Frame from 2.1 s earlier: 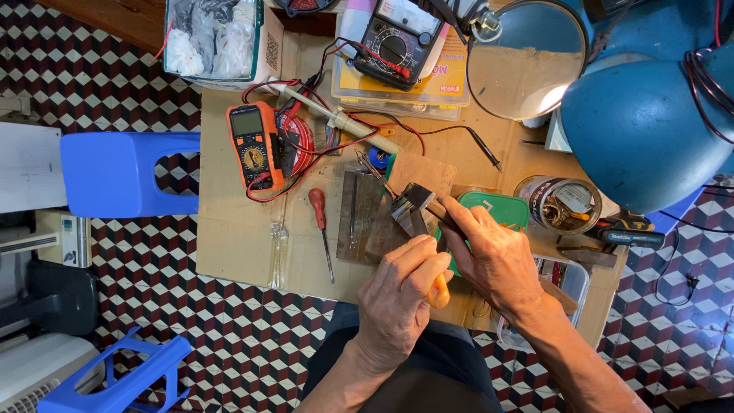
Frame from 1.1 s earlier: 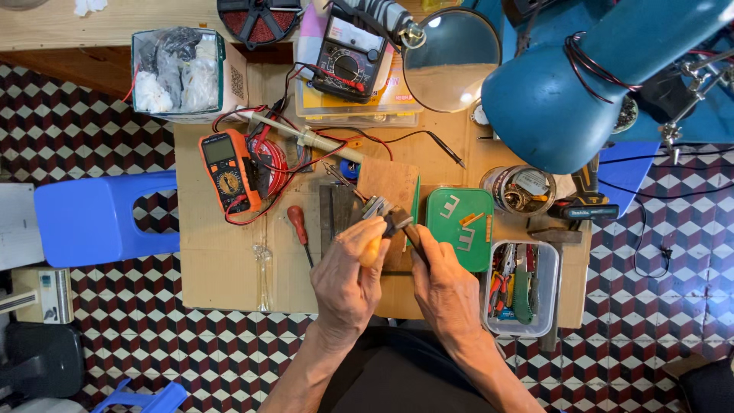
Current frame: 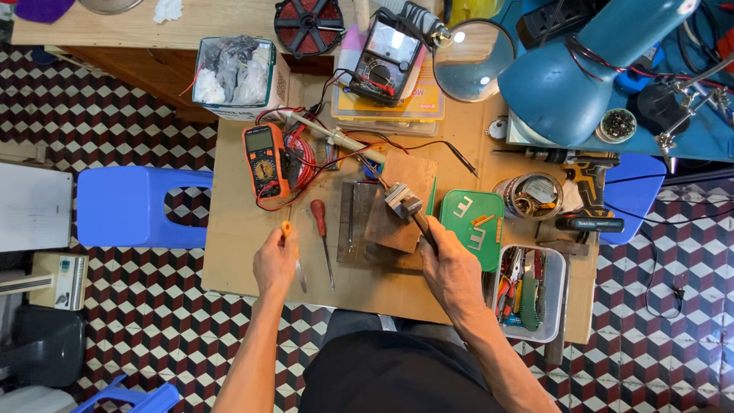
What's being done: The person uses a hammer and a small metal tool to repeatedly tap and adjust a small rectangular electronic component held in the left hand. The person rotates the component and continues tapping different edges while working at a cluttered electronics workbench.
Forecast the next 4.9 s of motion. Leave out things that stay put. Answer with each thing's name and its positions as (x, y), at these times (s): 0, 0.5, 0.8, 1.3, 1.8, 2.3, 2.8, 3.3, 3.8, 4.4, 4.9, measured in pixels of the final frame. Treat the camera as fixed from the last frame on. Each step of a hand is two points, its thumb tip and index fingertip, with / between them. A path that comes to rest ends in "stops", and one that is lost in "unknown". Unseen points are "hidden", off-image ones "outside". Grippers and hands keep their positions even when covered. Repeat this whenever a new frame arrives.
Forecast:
hammer with wooden handle: (424, 227) (437, 228) (447, 234) (447, 227) (418, 222) (419, 221) (424, 215) (423, 210) (415, 220) (430, 220) (413, 216)
small knife with orange handle: (292, 250) (306, 232) stops
left hand: (296, 231)/(290, 238) (374, 223)/(377, 184) (395, 211)/(422, 180) (407, 218)/(407, 190) stops
right hand: (423, 242)/(428, 218) (429, 236)/(438, 213) (434, 246)/(443, 230) (435, 241)/(453, 218) (413, 237)/(426, 212) (414, 235)/(427, 213) (417, 231)/(431, 207) (413, 224)/(427, 203) (409, 235)/(421, 212) (417, 235)/(435, 214) (411, 223)/(420, 204)

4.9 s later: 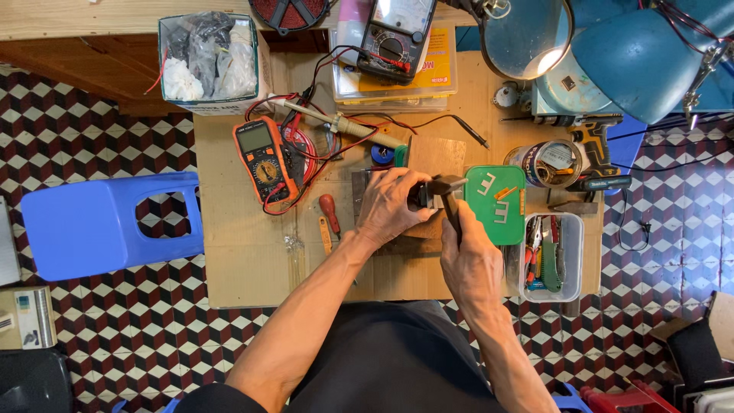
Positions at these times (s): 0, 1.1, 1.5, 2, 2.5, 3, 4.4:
hammer with wooden handle: (451, 210) (455, 215) (461, 210) (464, 202) (450, 201) (461, 216) (476, 204)
right hand: (449, 217)/(457, 195) (450, 234)/(459, 209) (459, 229)/(469, 203) (453, 218)/(467, 193) (445, 216)/(453, 193) (450, 229)/(459, 207) (462, 220)/(478, 197)

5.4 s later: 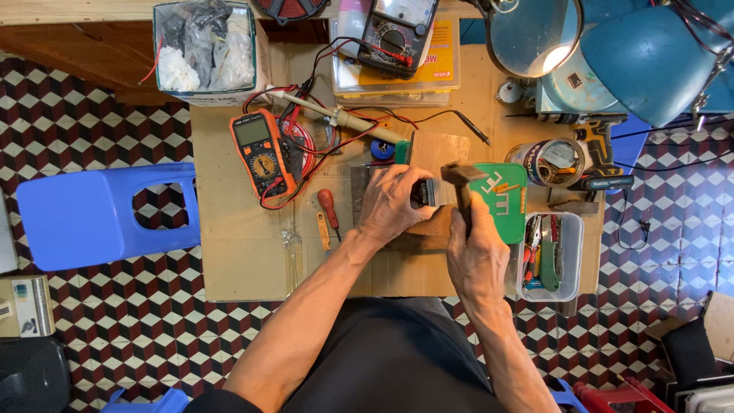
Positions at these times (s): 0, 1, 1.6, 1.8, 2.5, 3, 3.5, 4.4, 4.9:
hammer with wooden handle: (463, 198) (461, 219) (453, 200) (448, 215) (448, 210) (458, 201) (458, 202) (448, 218) (462, 218)
right hand: (455, 213)/(467, 191) (456, 234)/(465, 212) (450, 218)/(460, 190) (446, 229)/(456, 202) (444, 225)/(453, 200) (455, 218)/(468, 191) (453, 219)/(464, 194) (447, 231)/(456, 207) (453, 231)/(466, 207)

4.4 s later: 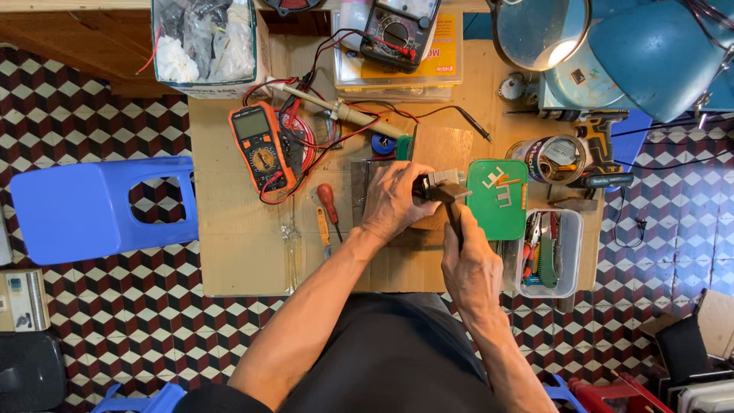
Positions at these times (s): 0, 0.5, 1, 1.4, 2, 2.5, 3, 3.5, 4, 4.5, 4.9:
hammer with wooden handle: (453, 215) (468, 214) (455, 209) (464, 198) (458, 208) (461, 214) (516, 225) (519, 209) (481, 181) (476, 191) (467, 184)
small rectangular transformer with leads: (434, 182) (436, 184) (429, 184) (434, 185) (429, 183) (433, 183) (428, 188) (454, 171) (435, 175) (434, 178) (428, 179)
left hand: (436, 202)/(428, 171) (434, 203)/(428, 171) (437, 198)/(429, 170) (435, 202)/(428, 170) (435, 199)/(428, 169) (437, 197)/(427, 170) (421, 194)/(422, 171) (453, 168)/(441, 149) (440, 183)/(416, 179) (438, 185)/(415, 185) (436, 187)/(410, 187)
right hand: (452, 227)/(462, 203) (458, 228)/(472, 203) (449, 225)/(460, 202) (455, 210)/(465, 186) (450, 221)/(463, 198) (454, 226)/(467, 203) (500, 236)/(507, 224) (503, 225)/(516, 206) (473, 198)/(488, 170) (464, 205)/(477, 176) (465, 203)/(477, 174)

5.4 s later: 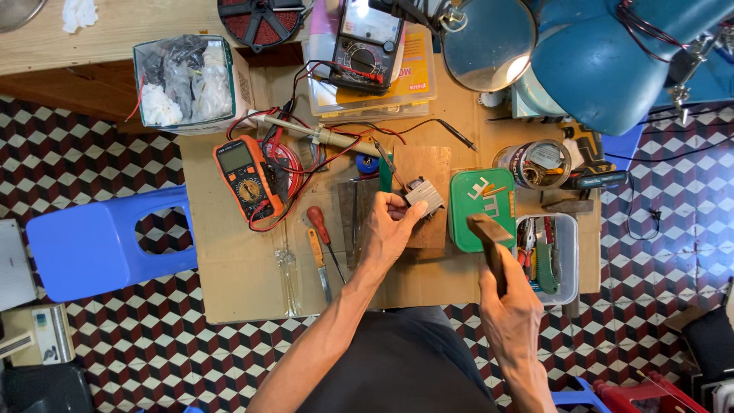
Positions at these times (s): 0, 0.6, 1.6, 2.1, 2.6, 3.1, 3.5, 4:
hammer with wooden handle: (493, 252) (470, 295) (443, 294) (454, 290) stops
small rectangular transformer with leads: (423, 197) (418, 190) (411, 212) (411, 210) (425, 209) (430, 202) stops
left hand: (422, 206)/(403, 205) (447, 185)/(398, 189) (427, 230)/(402, 196) (427, 220)/(411, 192) (426, 208)/(426, 192) (425, 198)/(427, 186) (422, 190)/(425, 182) (424, 190)/(427, 184)
right hand: (484, 268)/(494, 246) (473, 307)/(479, 291) (445, 300)/(447, 279) (552, 292)/(530, 295) (564, 280)/(543, 272) (463, 212)/(456, 209) (457, 203)/(453, 201) (458, 204)/(453, 202)

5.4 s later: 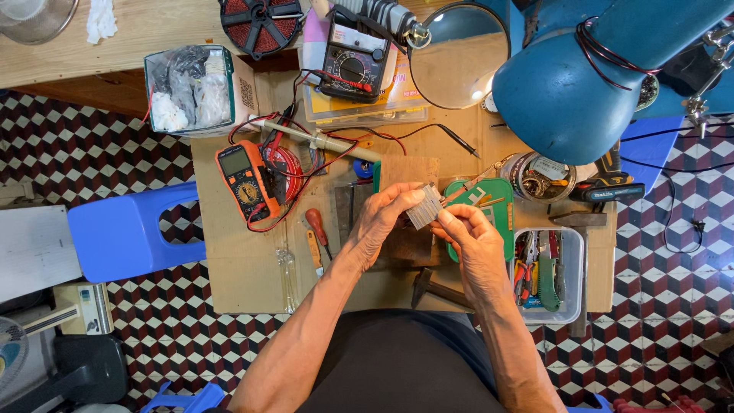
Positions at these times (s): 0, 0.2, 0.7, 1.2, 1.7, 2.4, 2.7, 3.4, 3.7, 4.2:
hammer with wooden handle: (447, 294) (447, 294) (447, 294) (447, 294) (447, 294) (446, 293) (451, 296) (422, 241) (410, 239) (423, 221)
small rectangular transformer with leads: (423, 206) (423, 207) (422, 207) (419, 209) (408, 202) (403, 214) stops
left hand: (415, 194)/(425, 191) (416, 194)/(426, 191) (414, 195)/(425, 193) (411, 198)/(421, 193) (419, 213)/(406, 183) (416, 232)/(391, 192) (414, 229)/(394, 200) stops
right hand: (447, 216)/(444, 211) (447, 215)/(444, 211) (445, 216)/(442, 210) (443, 218)/(440, 211) (438, 220)/(433, 206) (452, 282)/(457, 267) (454, 305)/(455, 286) (427, 256)/(431, 228) (414, 250)/(418, 221) (421, 233)/(427, 208)

